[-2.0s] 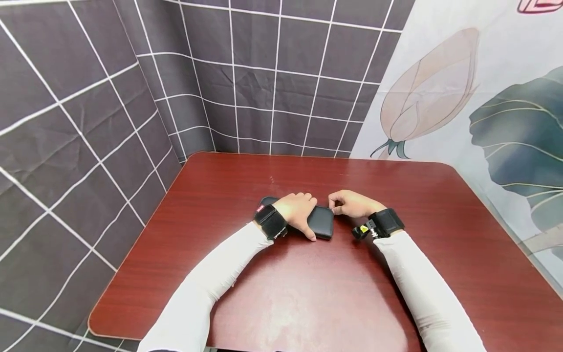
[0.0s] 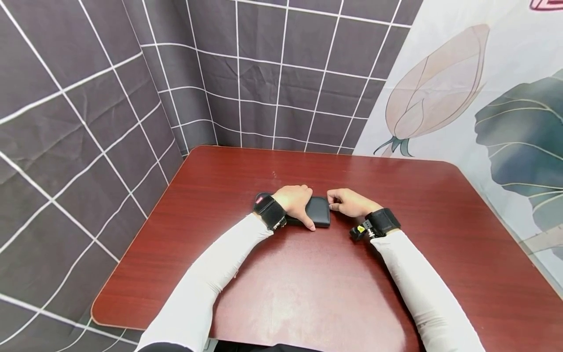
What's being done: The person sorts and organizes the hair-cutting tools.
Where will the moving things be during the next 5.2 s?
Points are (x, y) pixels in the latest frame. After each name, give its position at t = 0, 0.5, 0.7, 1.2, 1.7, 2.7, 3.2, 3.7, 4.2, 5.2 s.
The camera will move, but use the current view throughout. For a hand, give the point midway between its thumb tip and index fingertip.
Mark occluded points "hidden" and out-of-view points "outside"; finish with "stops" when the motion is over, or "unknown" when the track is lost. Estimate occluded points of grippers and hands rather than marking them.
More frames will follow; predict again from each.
right hand: (336, 208) (337, 209) (337, 210) (337, 211) (337, 213) (338, 216) stops

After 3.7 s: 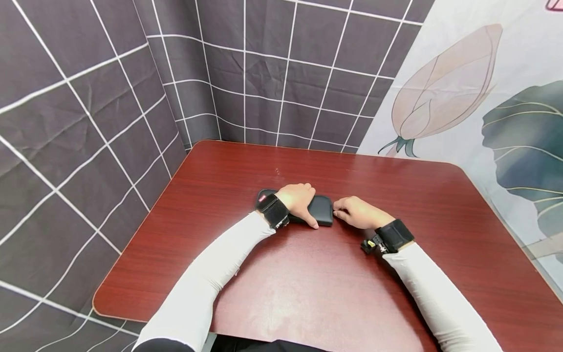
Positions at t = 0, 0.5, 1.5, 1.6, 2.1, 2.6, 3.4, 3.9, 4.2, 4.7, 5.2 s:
right hand: (341, 216) (341, 217) (341, 218) (341, 217) (338, 214) (337, 217) (340, 221) (340, 223) (339, 224) (341, 227) (339, 229)

